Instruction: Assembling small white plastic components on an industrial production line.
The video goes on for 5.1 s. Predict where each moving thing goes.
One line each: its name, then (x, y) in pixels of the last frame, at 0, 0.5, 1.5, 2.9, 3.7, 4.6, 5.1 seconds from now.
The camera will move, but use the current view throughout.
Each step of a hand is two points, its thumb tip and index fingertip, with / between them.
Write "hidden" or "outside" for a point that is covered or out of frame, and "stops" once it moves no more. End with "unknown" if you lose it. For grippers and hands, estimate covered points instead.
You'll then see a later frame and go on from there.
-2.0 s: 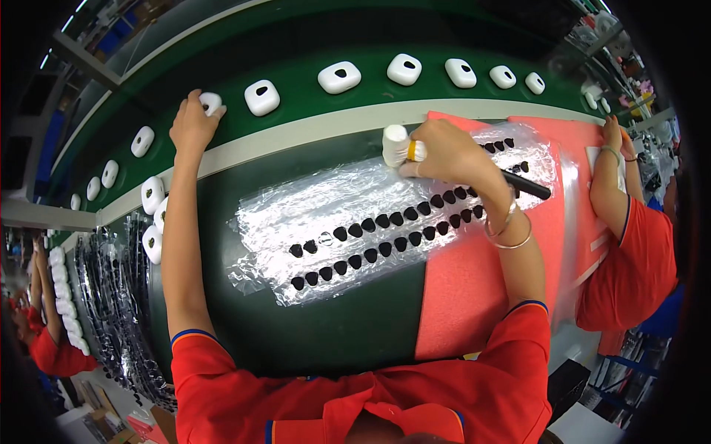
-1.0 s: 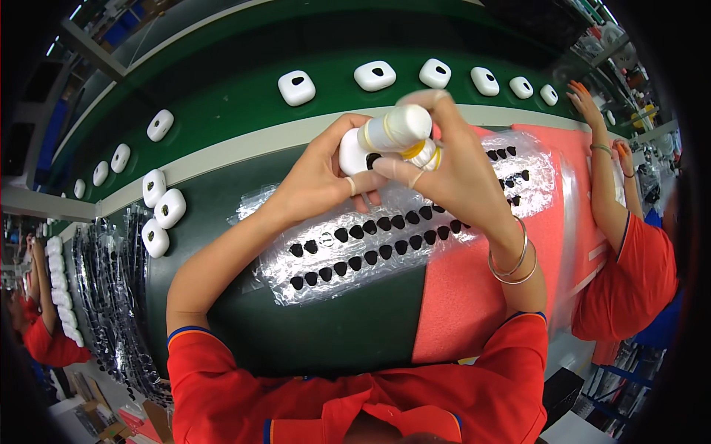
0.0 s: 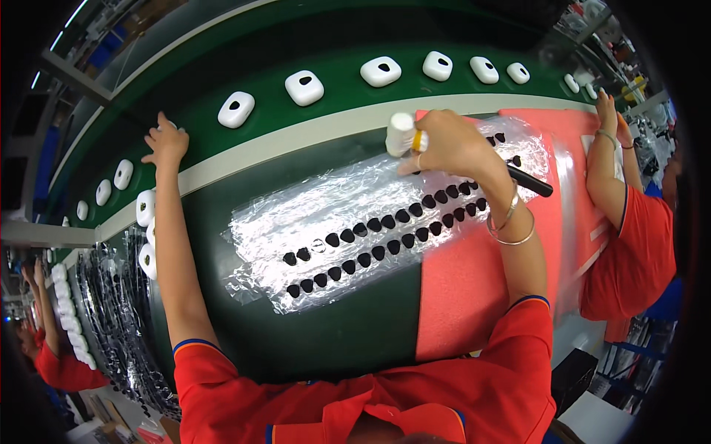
white glue bottle with yellow band and tool: (403, 135) (401, 116) (394, 125) (404, 116) (392, 123) (445, 130) (424, 103)
white rounded plastic case: (266, 126) (312, 121) (343, 145) (327, 80) stops
white rounded plastic case: (123, 174) (123, 174) (123, 174) (299, 115) (348, 152) (254, 106) (254, 106)
white rounded plastic case: (103, 192) (103, 192) (103, 192) (103, 192) (103, 192) (103, 192) (189, 126)
left hand: (180, 131)/(160, 114) (334, 147)/(319, 101) (361, 168)/(350, 124) (319, 141)/(308, 96) (364, 178)/(353, 131) (205, 129)/(185, 101) (215, 101)/(204, 99)
right hand: (412, 160)/(420, 139) (389, 154)/(391, 133) (376, 161)/(382, 95) (384, 155)/(393, 130) (378, 150)/(383, 97) (451, 154)/(453, 137) (409, 139)/(418, 121)

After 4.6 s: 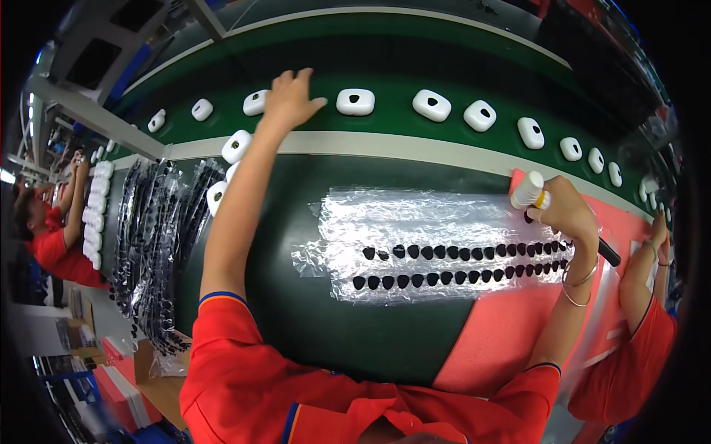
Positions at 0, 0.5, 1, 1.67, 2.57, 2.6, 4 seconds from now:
white glue bottle with yellow band and tool: (529, 191) (528, 162) (504, 165) (478, 178) (530, 152) (527, 152) (499, 161)
clear plastic sheet with black pieces: (447, 244) (447, 244) (447, 244) (447, 244) (471, 248) (466, 244) (428, 234)
white rounded plastic case: (257, 102) (331, 92) (506, 186) (474, 175) (425, 103) stops
white rounded plastic case: (237, 145) (237, 145) (237, 145) (237, 145) (237, 145) (237, 145) (460, 183)
left hand: (317, 102)/(307, 68) (342, 81)/(327, 74) (478, 214)/(482, 158) (466, 199)/(466, 160) (441, 268)/(471, 230) (435, 280)/(467, 243) (472, 215)/(474, 165)
right hand: (527, 213)/(533, 199) (508, 187)/(517, 174) (486, 189)/(497, 163) (471, 201)/(484, 163) (519, 172)/(529, 157) (519, 172)/(530, 158) (485, 189)/(491, 162)

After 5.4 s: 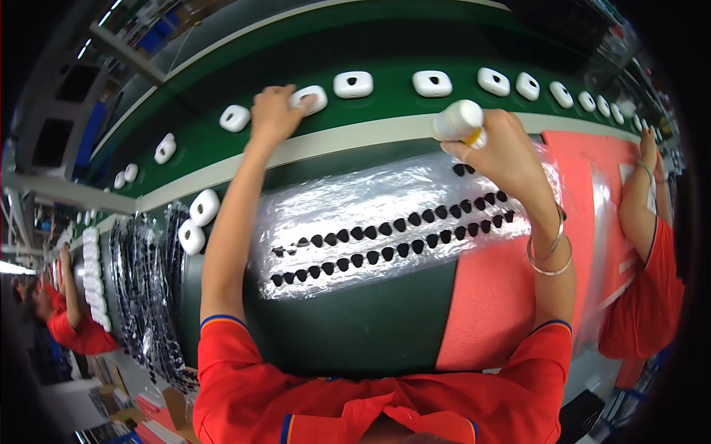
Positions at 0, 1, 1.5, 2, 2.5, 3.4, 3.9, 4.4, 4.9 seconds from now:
white glue bottle with yellow band and tool: (458, 122) (436, 130) (445, 125) (477, 117) (474, 131) (459, 123) (435, 139) (411, 151) (471, 133)
white rounded plastic case: (309, 100) (369, 93) stops
white rounded plastic case: (234, 118) (410, 164) (400, 154) (343, 116) (442, 94) stops
white rounded plastic case: (166, 149) (166, 149) (166, 149) (166, 149) (193, 138) (287, 93) (409, 162) (386, 153) (301, 110)
left hand: (308, 96)/(287, 83) (431, 194)/(421, 137) (419, 175)/(412, 134) (360, 127)/(336, 104) (234, 119)/(203, 103) (304, 108)/(290, 76) (425, 189)/(421, 135) (412, 172)/(409, 132) (299, 111)/(283, 101)
right hand: (449, 149)/(460, 129) (428, 160)/(430, 135) (434, 157)/(439, 96) (469, 135)/(475, 118) (482, 163)/(481, 150) (439, 157)/(456, 131) (429, 170)/(426, 145) (410, 181)/(407, 144) (474, 162)/(483, 148)

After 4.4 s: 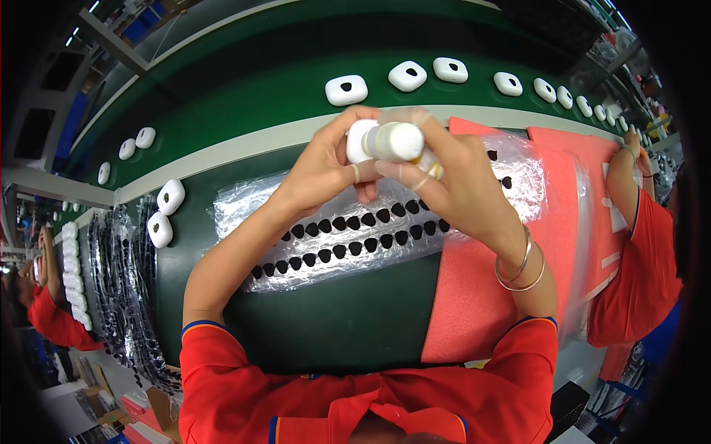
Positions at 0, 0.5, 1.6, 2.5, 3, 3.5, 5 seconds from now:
white glue bottle with yellow band and tool: (393, 142) (457, 125) (451, 114) (434, 110) (485, 104) (468, 122) (409, 121)
white rounded plastic case: (364, 143) (279, 98) (343, 86) stops
white rounded plastic case: (170, 196) (170, 196) (361, 116) (389, 145) (308, 90) (357, 75) (357, 75)
white rounded plastic case: (146, 138) (146, 138) (146, 138) (146, 138) (146, 138) (190, 111) (371, 150)
left hand: (393, 164)/(391, 121) (277, 99)/(260, 89) (369, 142)/(356, 91) (409, 170)/(402, 125) (329, 100)/(299, 79) (208, 102)/(178, 94) (396, 174)/(384, 127)
right hand: (391, 174)/(389, 134) (459, 156)/(469, 142) (451, 151)/(457, 130) (416, 147)/(432, 86) (451, 129)/(462, 104) (479, 152)/(486, 143) (407, 153)/(416, 95)

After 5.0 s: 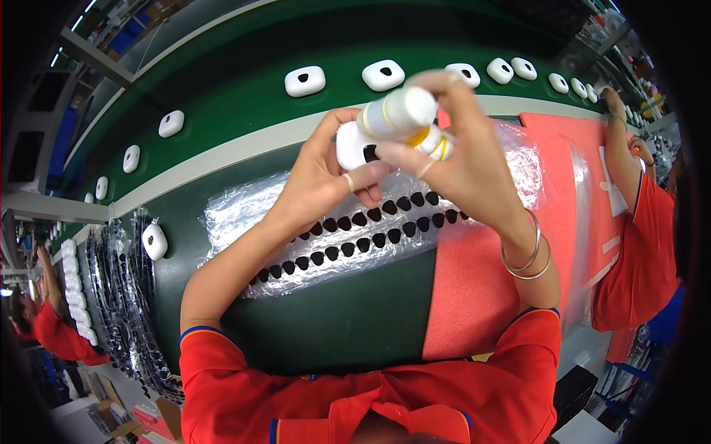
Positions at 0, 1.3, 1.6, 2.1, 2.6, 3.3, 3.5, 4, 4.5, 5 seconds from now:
white glue bottle with yellow band and tool: (398, 114) (468, 87) (439, 100) (405, 118) (401, 124) (429, 118) (438, 108) (548, 62) (463, 99) (314, 185)
clear plastic sheet with black pieces: (369, 211) (369, 211) (369, 211) (369, 211) (369, 211) (369, 211) (369, 211) (385, 204) (429, 195) (421, 191)
white rounded plastic case: (360, 147) (354, 78) stops
white rounded plastic case: (171, 123) (219, 93) (333, 115) (366, 157) (362, 156) (282, 95) (234, 102) (247, 104) stops
left hand: (388, 169)/(372, 121) (233, 102)/(204, 82) (359, 136)/(341, 89) (397, 180)/(390, 126) (394, 175)/(384, 125) (298, 100)/(281, 84) (243, 103)/(223, 86) (399, 165)/(395, 138) (386, 149)/(389, 125) (319, 276)/(325, 244)
right hand: (398, 147)/(404, 87) (464, 119)/(470, 107) (415, 135)/(421, 104) (390, 156)/(393, 127) (391, 159)/(393, 120) (402, 152)/(413, 104) (412, 141)/(423, 103) (507, 89)/(519, 58) (433, 137)/(440, 106) (324, 211)/(340, 185)

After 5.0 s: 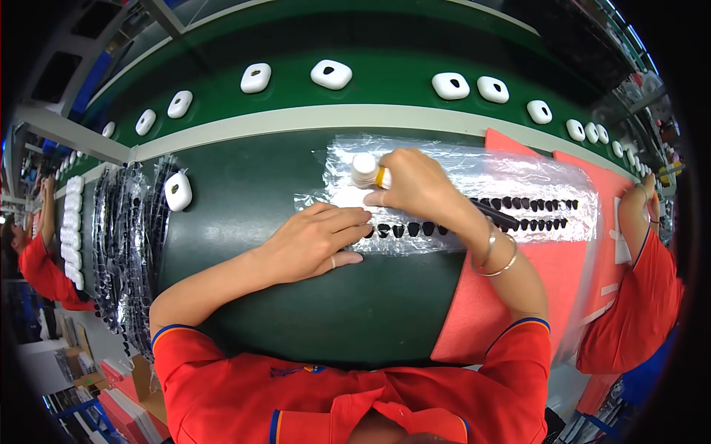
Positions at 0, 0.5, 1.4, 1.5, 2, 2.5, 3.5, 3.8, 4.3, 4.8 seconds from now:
white glue bottle with yellow band and tool: (367, 171) (389, 156) (387, 150) (385, 154) (367, 172) (422, 121) (449, 91) (418, 114) (385, 168) (386, 166)
white rounded plastic case: (256, 78) (256, 78) (256, 78) (256, 78) (256, 78) (324, 63) (407, 113) (389, 113) (333, 73) (337, 74)
left hand: (355, 259)/(368, 228) (363, 230)/(378, 220) (360, 249)/(370, 223) (362, 247)/(370, 221) (362, 239)/(363, 217) (335, 76)/(306, 46) (418, 143)/(412, 101) (403, 137)/(401, 101) (351, 130)/(349, 67) (360, 201)/(393, 119)
right hand: (372, 197)/(390, 177) (398, 186)/(399, 170) (391, 180)/(393, 155) (388, 180)/(395, 159) (386, 193)/(392, 179) (419, 155)/(419, 138) (437, 120)/(450, 76) (411, 144)/(419, 103) (390, 198)/(406, 178) (387, 199)/(406, 179)

